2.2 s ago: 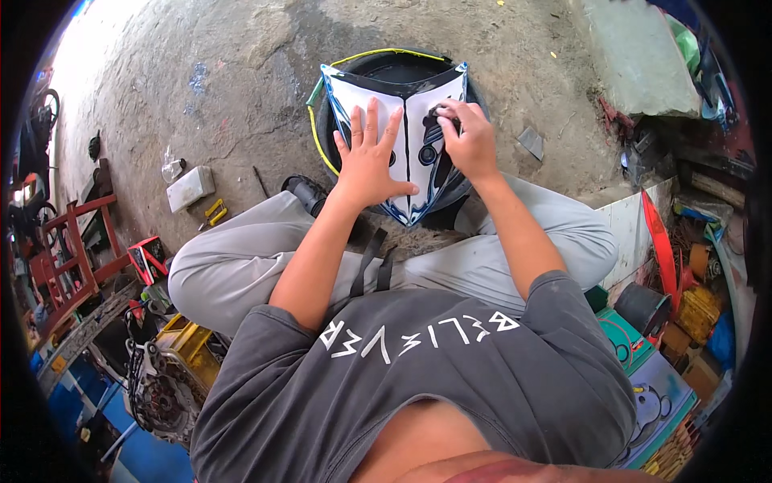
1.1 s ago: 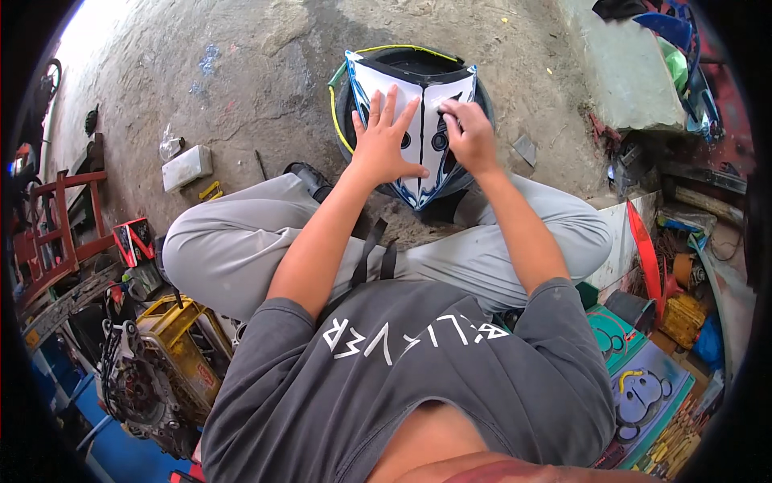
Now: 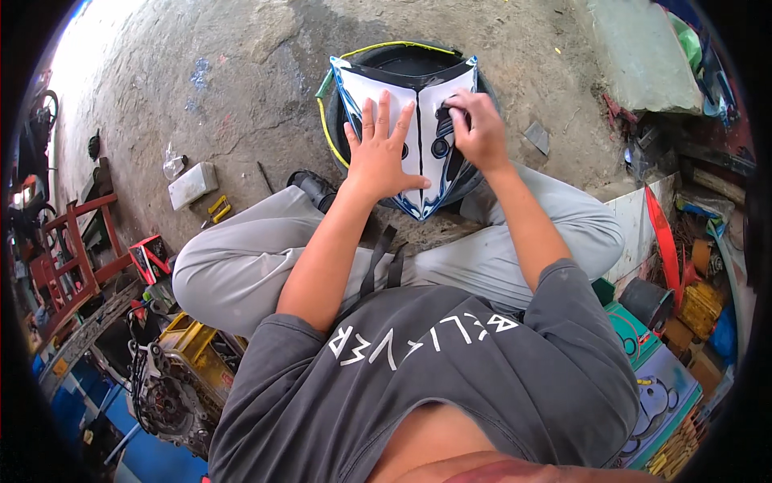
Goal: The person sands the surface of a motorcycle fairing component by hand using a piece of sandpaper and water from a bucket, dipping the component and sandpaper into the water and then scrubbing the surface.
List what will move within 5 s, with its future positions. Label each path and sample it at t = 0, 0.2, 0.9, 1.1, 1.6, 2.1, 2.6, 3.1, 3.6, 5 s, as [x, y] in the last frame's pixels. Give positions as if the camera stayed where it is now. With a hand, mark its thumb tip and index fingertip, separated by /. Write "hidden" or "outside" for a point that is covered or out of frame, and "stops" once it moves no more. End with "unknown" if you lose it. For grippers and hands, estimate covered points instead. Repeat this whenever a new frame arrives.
right hand: [455, 111]/[453, 94] [448, 116]/[450, 93] [445, 121]/[443, 101] [449, 117]/[446, 98] [449, 119]/[445, 109] [446, 123]/[441, 113] [451, 120]/[445, 110] [446, 119]/[448, 102] [445, 120]/[444, 105] [457, 107]/[460, 93]

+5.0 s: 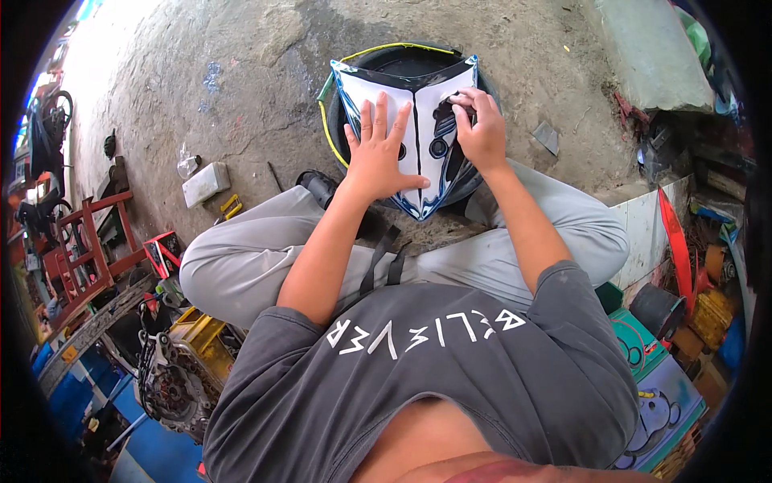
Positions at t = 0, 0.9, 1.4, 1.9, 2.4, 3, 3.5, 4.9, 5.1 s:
small piece of sandpaper: [451, 100] [429, 117] [454, 94] [459, 96] [439, 107] [445, 100] [463, 96] [431, 115] [460, 98]
right hand: [458, 107]/[459, 92] [440, 122]/[436, 113] [456, 106]/[453, 90] [458, 108]/[454, 93] [447, 119]/[439, 103] [454, 112]/[447, 96] [466, 107]/[460, 94] [445, 122]/[435, 110] [461, 107]/[456, 95]

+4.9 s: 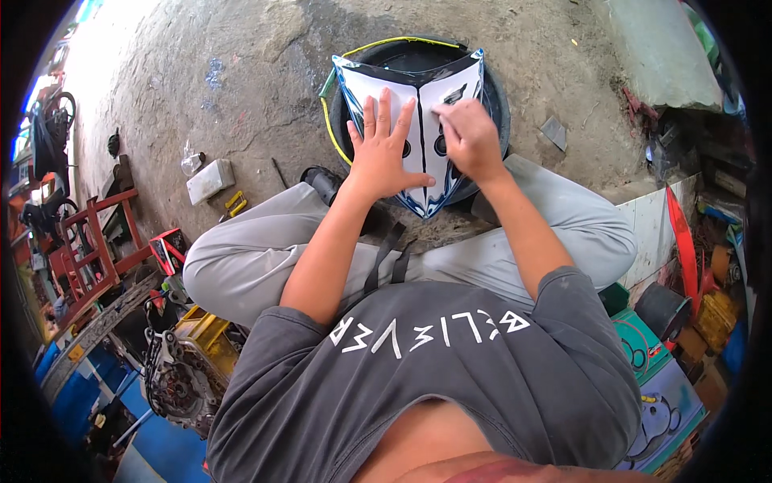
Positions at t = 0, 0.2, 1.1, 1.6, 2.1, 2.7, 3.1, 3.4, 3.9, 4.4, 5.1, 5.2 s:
small piece of sandpaper: [437, 110] [466, 92] [440, 107] [459, 93] [438, 109] [439, 104] [447, 98] [456, 90] [444, 100] [434, 107] [443, 101] [442, 101]
right hand: [451, 117]/[441, 105] [468, 102]/[462, 90] [452, 114]/[445, 100] [463, 104]/[458, 89] [452, 114]/[444, 102] [455, 113]/[442, 94] [456, 111]/[443, 92] [461, 106]/[449, 88] [452, 112]/[441, 93] [443, 118]/[434, 106] [449, 114]/[441, 90] [452, 111]/[443, 88]

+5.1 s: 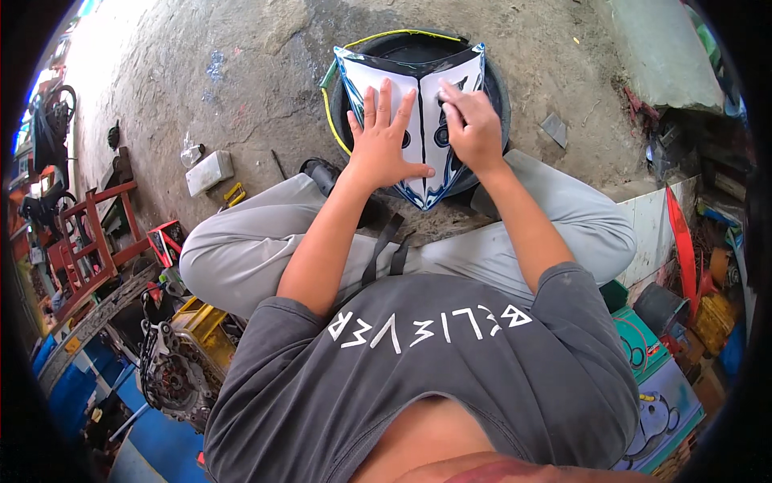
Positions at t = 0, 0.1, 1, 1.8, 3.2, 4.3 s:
small piece of sandpaper: [444, 93] [443, 94] [461, 85] [441, 100] [445, 95] [455, 86]
right hand: [450, 107]/[442, 83] [453, 104]/[444, 80] [464, 96]/[457, 70] [451, 107]/[443, 81] [455, 104]/[447, 89] [459, 99]/[450, 80]

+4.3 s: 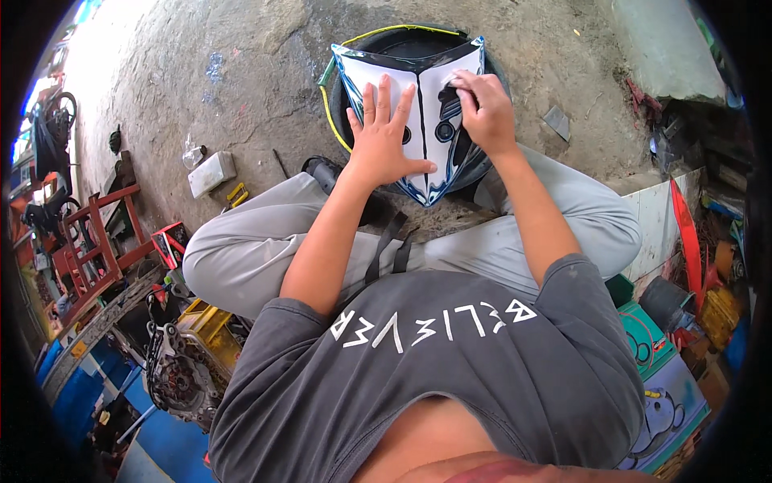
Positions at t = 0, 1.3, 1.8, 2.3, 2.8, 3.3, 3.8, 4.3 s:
small piece of sandpaper: [455, 81] [435, 97] [455, 80] [465, 81] [451, 90] [469, 81] [454, 87] [453, 91]
right hand: [460, 94]/[450, 75] [445, 108]/[432, 93] [466, 87]/[460, 72] [473, 85]/[470, 68] [464, 97]/[456, 84] [460, 90]/[471, 73] [450, 97]/[455, 75] [453, 95]/[462, 96]

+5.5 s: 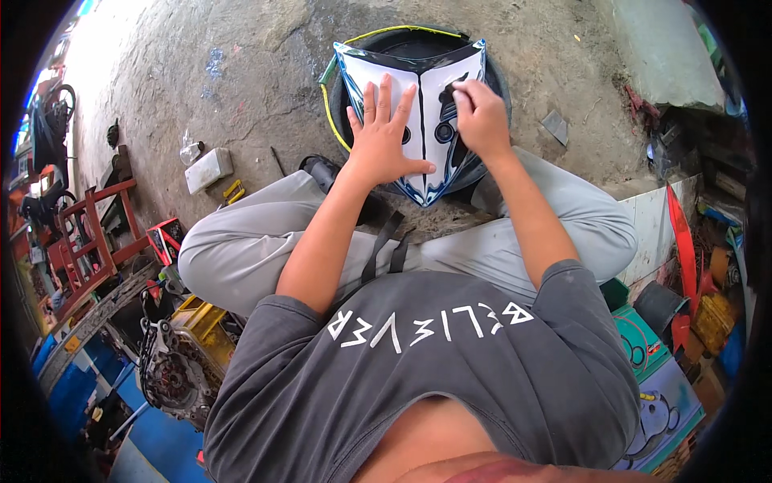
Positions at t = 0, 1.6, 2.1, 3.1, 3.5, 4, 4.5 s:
small piece of sandpaper: [454, 88] [457, 83] [441, 89] [435, 100] [447, 91] [453, 86] [443, 90]
right hand: [457, 94]/[455, 89] [458, 95]/[454, 88] [450, 97]/[445, 90] [439, 106]/[440, 95] [449, 98]/[450, 91] [449, 97]/[449, 89] [444, 100]/[443, 92]

